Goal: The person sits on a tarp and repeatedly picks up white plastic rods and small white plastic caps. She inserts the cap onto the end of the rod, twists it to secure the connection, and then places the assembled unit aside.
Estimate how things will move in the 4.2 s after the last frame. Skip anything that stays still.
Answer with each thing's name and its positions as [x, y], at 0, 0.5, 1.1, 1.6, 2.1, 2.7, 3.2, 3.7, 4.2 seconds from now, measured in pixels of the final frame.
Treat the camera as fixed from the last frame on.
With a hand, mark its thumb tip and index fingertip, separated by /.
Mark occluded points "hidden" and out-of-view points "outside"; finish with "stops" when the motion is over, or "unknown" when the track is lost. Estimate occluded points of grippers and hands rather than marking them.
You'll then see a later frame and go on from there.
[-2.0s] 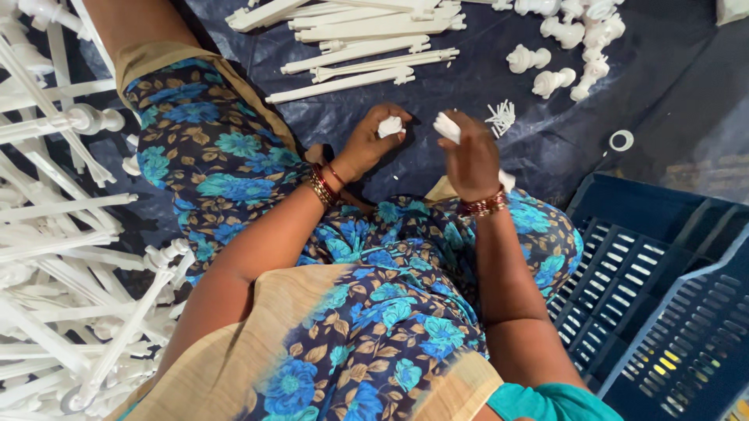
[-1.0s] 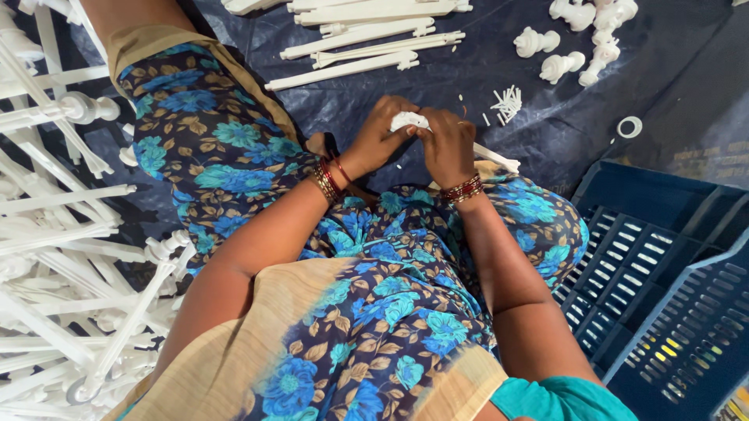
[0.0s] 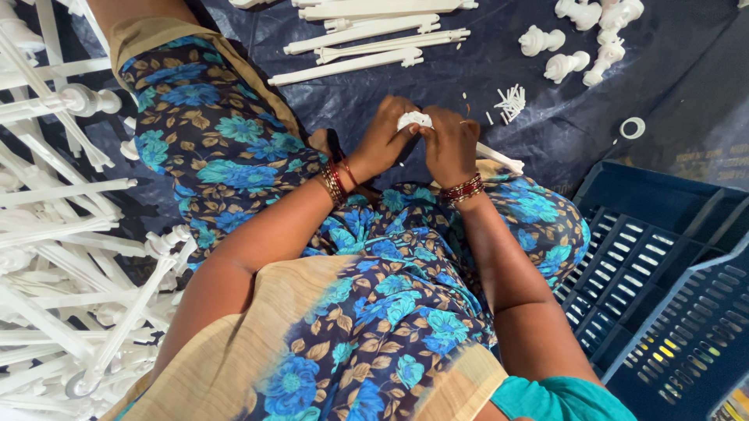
white plastic rod: [468, 144] [470, 143] [471, 132] [467, 107] [469, 58] [485, 86] [478, 96] [480, 78] [479, 94]
white plastic cap: [406, 120] [405, 122] [406, 118] [390, 110] [384, 117] [395, 125] hidden hidden hidden
left hand: [418, 125]/[415, 114] [415, 127]/[413, 113] [415, 122]/[413, 108] [399, 105]/[397, 98] [377, 93]/[382, 92] [395, 110]/[400, 109] [396, 112]/[404, 110] [403, 114]/[406, 112] [404, 111]/[408, 102]
right hand: [421, 125]/[423, 113] [420, 126]/[421, 113] [421, 123]/[422, 107] [453, 111]/[474, 90] [479, 107]/[480, 111] [403, 119]/[409, 120] [413, 123]/[410, 125] [411, 120]/[417, 126] [408, 118]/[412, 117]

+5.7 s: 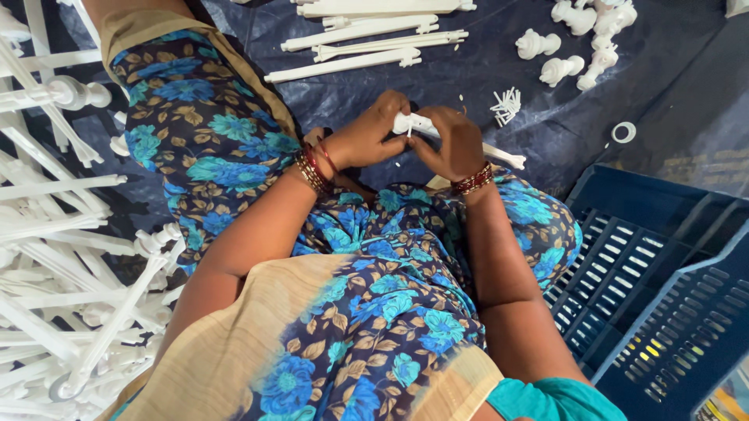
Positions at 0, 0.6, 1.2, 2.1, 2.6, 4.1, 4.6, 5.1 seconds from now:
white plastic rod: [468, 143] [471, 143] [476, 141] hidden hidden [53, 297] stops
white plastic rod: [391, 44] [391, 44] [391, 44] [391, 50] outside [468, 153] [491, 144] [479, 148]
white plastic cap: [537, 44] [537, 44] [537, 44] [537, 44] hidden [414, 123] [402, 118] [406, 121]
left hand: [404, 141]/[405, 111] [408, 143]/[406, 112] [411, 131]/[410, 112] [379, 85]/[373, 80] [403, 102]/[398, 94] [421, 144]/[428, 111] [424, 138]/[422, 113] [424, 134]/[427, 111]
right hand: [410, 138]/[418, 115] [413, 142]/[422, 119] [416, 129]/[425, 119] [450, 56]/[446, 35] [538, 51]/[553, 36] [437, 140]/[445, 114] [451, 126]/[458, 112] [437, 129]/[434, 116]

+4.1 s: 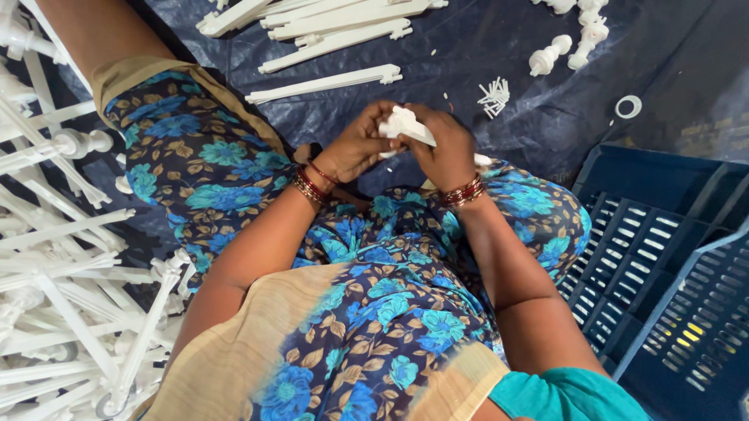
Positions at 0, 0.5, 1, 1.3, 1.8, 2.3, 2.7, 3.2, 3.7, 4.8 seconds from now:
white plastic rod: [439, 143] [462, 131] [451, 137] [451, 134] [454, 138] [462, 133] [463, 94] [449, 82] [445, 73] [472, 81]
white plastic cap: [394, 123] [382, 119] [387, 122] [387, 121] [390, 125] [390, 122] [405, 82] [389, 74] hidden [396, 68]
left hand: [396, 141]/[400, 109] [398, 135]/[394, 111] [398, 131]/[398, 109] [398, 127]/[397, 107] [400, 129]/[398, 115] [396, 124]/[396, 116] [398, 84]/[394, 76] [383, 82]/[382, 80] [375, 92]/[373, 73] [398, 82]/[396, 75]
right hand: [409, 135]/[412, 109] [421, 120]/[427, 105] [408, 124]/[402, 112] [409, 123]/[406, 110] [405, 125]/[406, 112] [403, 125]/[403, 113] [481, 140]/[503, 101] [450, 196]/[475, 142] [241, 190]/[188, 131] [360, 411]/[333, 398]

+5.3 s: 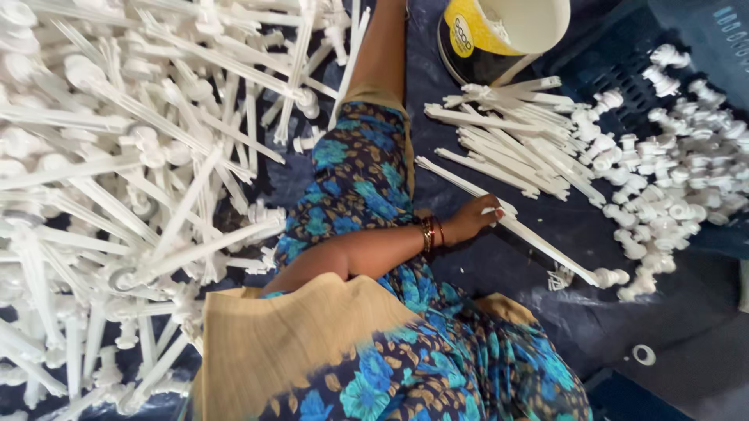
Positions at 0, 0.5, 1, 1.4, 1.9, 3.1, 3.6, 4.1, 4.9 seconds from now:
white plastic rod: [545, 247] [547, 243] [551, 245] [556, 254] [551, 284] [532, 268] [541, 251] [540, 264] [534, 250]
white plastic cap: [489, 210] [485, 206] [490, 211] [495, 216] [482, 240] [472, 234] [467, 240] [472, 245] hidden
left hand: [501, 210]/[497, 211] [498, 210]/[494, 212] [489, 216]/[501, 223] [503, 217]/[498, 218] [495, 235]/[492, 238] [482, 236]/[481, 234] [475, 225]/[475, 226] [475, 235]/[477, 237] [488, 237]/[487, 241]
right hand: [439, 407]/[436, 383] outside/[347, 401] [510, 171]/[552, 125] [568, 206]/[603, 175] [507, 261]/[529, 243] [546, 273]/[567, 267] [541, 296]/[541, 298] [488, 248]/[494, 247] [488, 255]/[485, 258]

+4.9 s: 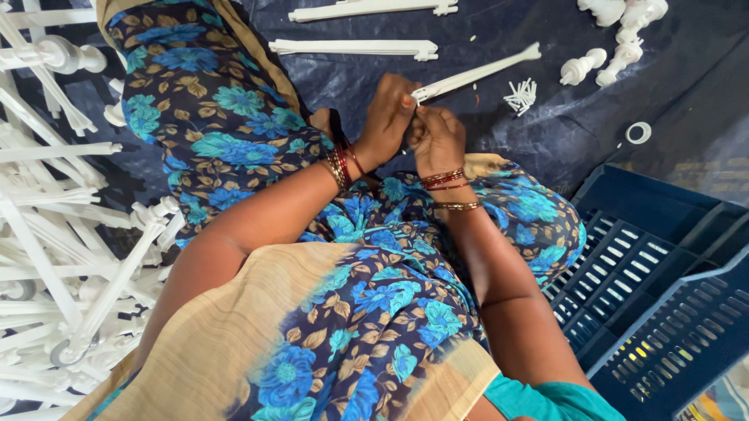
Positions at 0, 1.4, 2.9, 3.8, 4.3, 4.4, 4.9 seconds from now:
white plastic rod: [475, 74] [475, 143] hidden hidden hidden hidden hidden
white plastic rod: [353, 48] [353, 48] [361, 29] [486, 143] [480, 149] stops
white plastic cap: [582, 66] [582, 66] [410, 64] [414, 105] [418, 116] stops
left hand: [408, 96]/[413, 95] [421, 95]/[420, 91] [399, 67]/[410, 42] [428, 116]/[424, 92] [434, 126]/[433, 112] [434, 124]/[431, 109] [435, 128]/[437, 113]
right hand: [425, 108]/[423, 113] [419, 109]/[428, 106] [436, 48]/[438, 34] [451, 122]/[458, 91] [442, 126]/[449, 109] [441, 127]/[445, 113] [441, 127]/[442, 115]

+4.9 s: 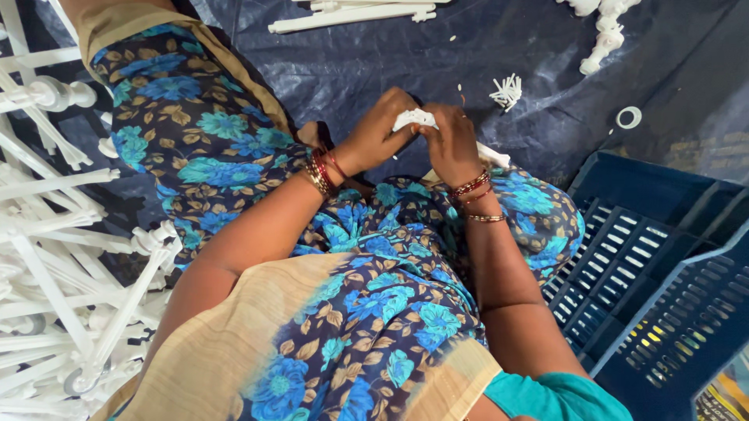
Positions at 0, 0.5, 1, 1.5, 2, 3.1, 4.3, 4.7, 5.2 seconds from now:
white plastic rod: [462, 140] [482, 136] [434, 38] [463, 38] [462, 39] [482, 71] [458, 142] [459, 145] [411, 57]
white plastic cap: [404, 119] [407, 124] [376, 91] [380, 104] [380, 107] [390, 118] [392, 111] [349, 74] [288, 19]
left hand: [416, 127]/[417, 112] [417, 135]/[417, 112] [373, 71]/[374, 72] [376, 80]/[381, 80] [378, 83]/[381, 85] [390, 99]/[394, 102] [404, 106]/[399, 108] [403, 108]/[402, 107] [314, 50]/[329, 53]
right hand: [423, 125]/[423, 114] [426, 129]/[424, 115] [523, 94]/[527, 85] [501, 93]/[500, 91] [445, 103]/[450, 109] [400, 111]/[399, 112] [389, 134]/[408, 114] [404, 118]/[414, 117] [448, 108]/[464, 85]

